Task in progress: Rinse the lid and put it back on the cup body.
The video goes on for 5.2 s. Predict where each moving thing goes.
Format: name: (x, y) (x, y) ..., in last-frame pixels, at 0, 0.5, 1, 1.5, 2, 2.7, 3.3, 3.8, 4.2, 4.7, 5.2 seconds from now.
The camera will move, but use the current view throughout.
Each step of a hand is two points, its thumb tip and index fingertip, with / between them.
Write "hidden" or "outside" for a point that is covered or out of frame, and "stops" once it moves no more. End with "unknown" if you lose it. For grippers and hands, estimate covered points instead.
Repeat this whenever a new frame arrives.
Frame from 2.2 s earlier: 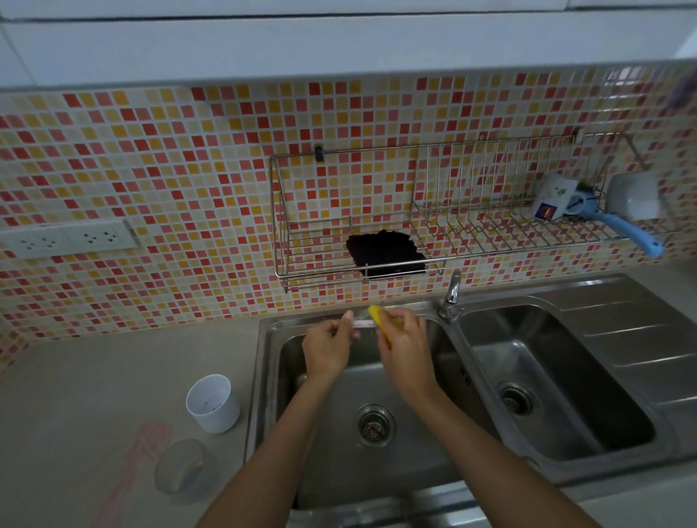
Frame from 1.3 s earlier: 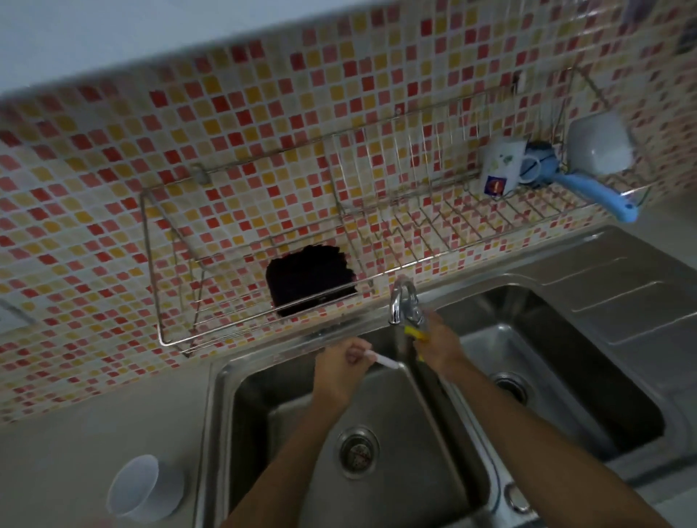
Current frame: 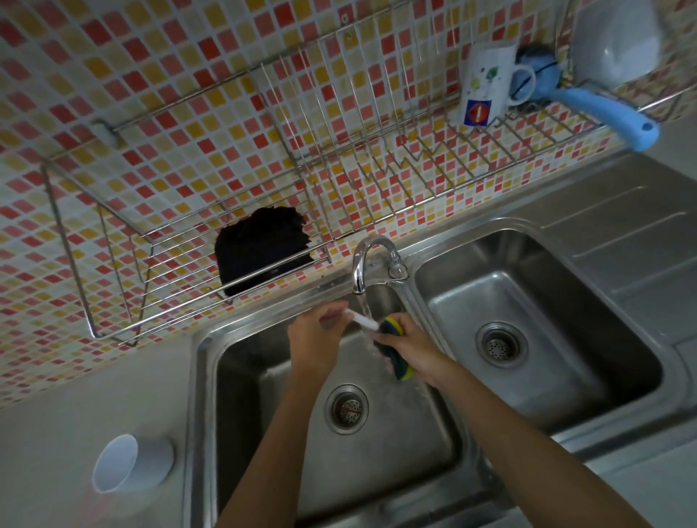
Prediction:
yellow and green sponge: (395, 348) (377, 320) (399, 289) (406, 328) (263, 266) (181, 277) (189, 276) stops
small white stick: (363, 320) (307, 357) (303, 365) (278, 400) (200, 402) (77, 455) (105, 466) hidden hidden hidden hidden
white cylindrical lid: (133, 464) (133, 464) (133, 464) (133, 464) (133, 464) (133, 464) (124, 468) (129, 471) (112, 521) outside outside
left hand: (349, 316)/(348, 305) (290, 355)/(286, 346) (284, 367)/(281, 362) (269, 405)/(270, 398) (184, 403)/(185, 398) (73, 451)/(75, 446) (94, 462)/(104, 452) outside/(55, 494) outside/(101, 514) outside/(70, 520) outside/(101, 512)
right hand: (374, 338)/(379, 327) (365, 310)/(369, 339) (387, 260)/(382, 266) (388, 336)/(393, 342) (213, 280)/(203, 252) (92, 306)/(105, 302) (112, 508)/(129, 446) (123, 514)/(138, 447) outside/(105, 484) outside/(67, 493) (78, 519)/(92, 491)

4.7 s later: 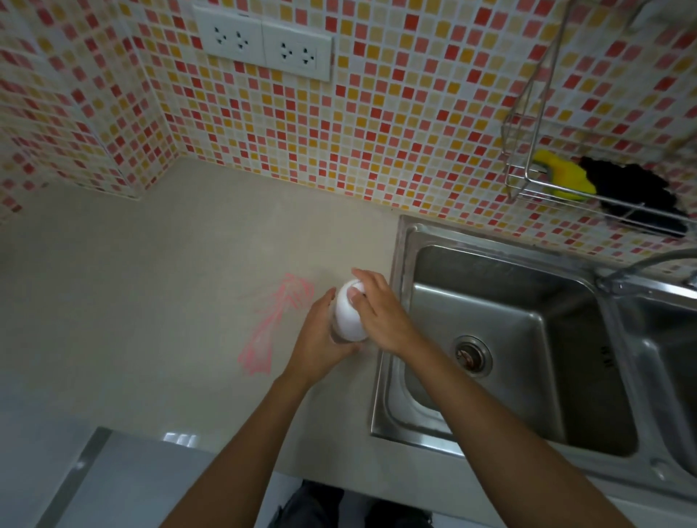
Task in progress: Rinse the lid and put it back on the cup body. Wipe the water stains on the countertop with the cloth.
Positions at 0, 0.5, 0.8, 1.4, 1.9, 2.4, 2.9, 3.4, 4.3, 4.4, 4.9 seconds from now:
white cylindrical lid: (350, 311) (346, 314) (361, 311) (361, 311) (361, 311) (361, 311) (361, 311) (358, 309) (186, 247) (187, 244) (186, 240)
black cloth: (636, 195) (636, 195) (636, 195) (636, 195) (625, 193) (667, 139) (464, 267) (367, 279) (304, 279) (299, 278) (294, 322)
left hand: (367, 340)/(353, 292) (365, 340)/(348, 302) (299, 337)/(297, 292) (580, 210)/(581, 157) (616, 193)/(590, 146) (591, 224)/(563, 175) (404, 314)/(367, 263) (372, 339)/(358, 288) (216, 270)/(170, 231) (216, 266)/(172, 228) (213, 261)/(170, 226)
right hand: (349, 290)/(349, 270) (350, 296)/(346, 282) (383, 296)/(393, 272) (636, 193)/(661, 158) (592, 188)/(599, 168) (673, 144)/(669, 125) (472, 272)/(464, 256) (384, 296)/(382, 276) (293, 295)/(302, 310) (294, 284)/(298, 288) (263, 321)/(276, 299)

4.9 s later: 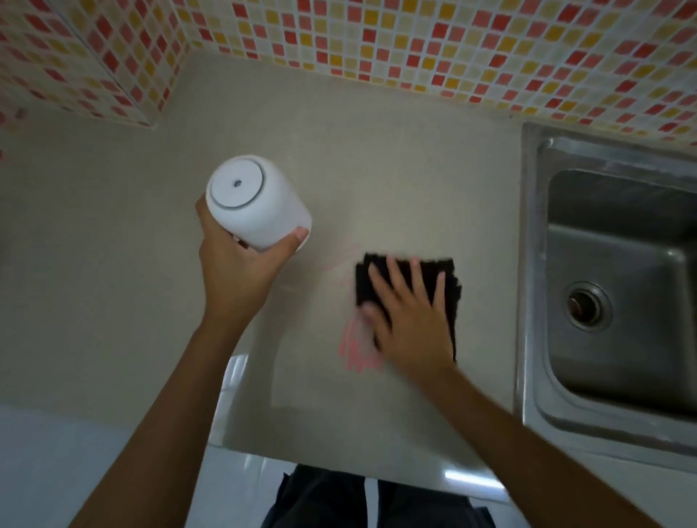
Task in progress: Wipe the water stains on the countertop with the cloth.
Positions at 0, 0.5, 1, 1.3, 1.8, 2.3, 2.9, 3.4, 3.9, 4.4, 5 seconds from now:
white cylindrical lid: (257, 201) (230, 213) (208, 229) (230, 221) (233, 230) (283, 189) (278, 157) (271, 154) (268, 116) (297, 126) (347, 168)
black cloth: (408, 299) (392, 265) (399, 175) (367, 372) (394, 164) (441, 343) (363, 360) (399, 163) (467, 145) (405, 327) (392, 314)
left hand: (301, 230)/(227, 179) (278, 238)/(199, 191) (261, 254)/(180, 206) (276, 243)/(197, 197) (279, 256)/(204, 207) (327, 212)/(257, 170) (321, 179)/(254, 134) (309, 176)/(249, 125) (308, 143)/(243, 93) (338, 149)/(269, 106) (386, 196)/(320, 145)
right hand: (368, 302)/(375, 266) (352, 262)/(362, 229) (361, 170)/(370, 146) (328, 392)/(325, 346) (355, 153)/(371, 131) (407, 344)/(409, 307) (323, 386)/(318, 344) (361, 148)/(377, 126) (435, 131)/(450, 112) (372, 360)/(357, 324) (352, 331)/(349, 292)

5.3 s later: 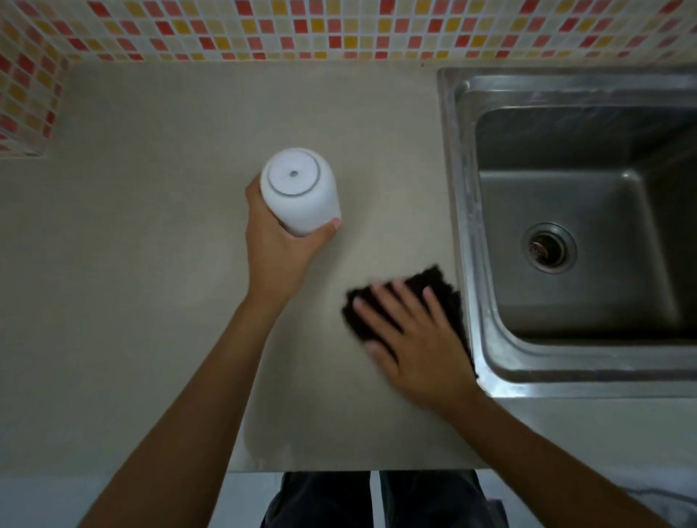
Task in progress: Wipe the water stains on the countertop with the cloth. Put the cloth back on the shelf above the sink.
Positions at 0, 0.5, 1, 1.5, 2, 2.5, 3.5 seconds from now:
white cylindrical lid: (301, 193) (306, 207) stops
black cloth: (409, 318) (414, 287) (420, 296) (655, 187) outside outside outside
left hand: (342, 220)/(273, 171) (321, 270)/(282, 255) (402, 257)/(386, 263) (663, 150)/(628, 155) unknown
right hand: (371, 339)/(363, 299) (415, 263)/(408, 233) (445, 274)/(436, 264) outside/(696, 154) unknown

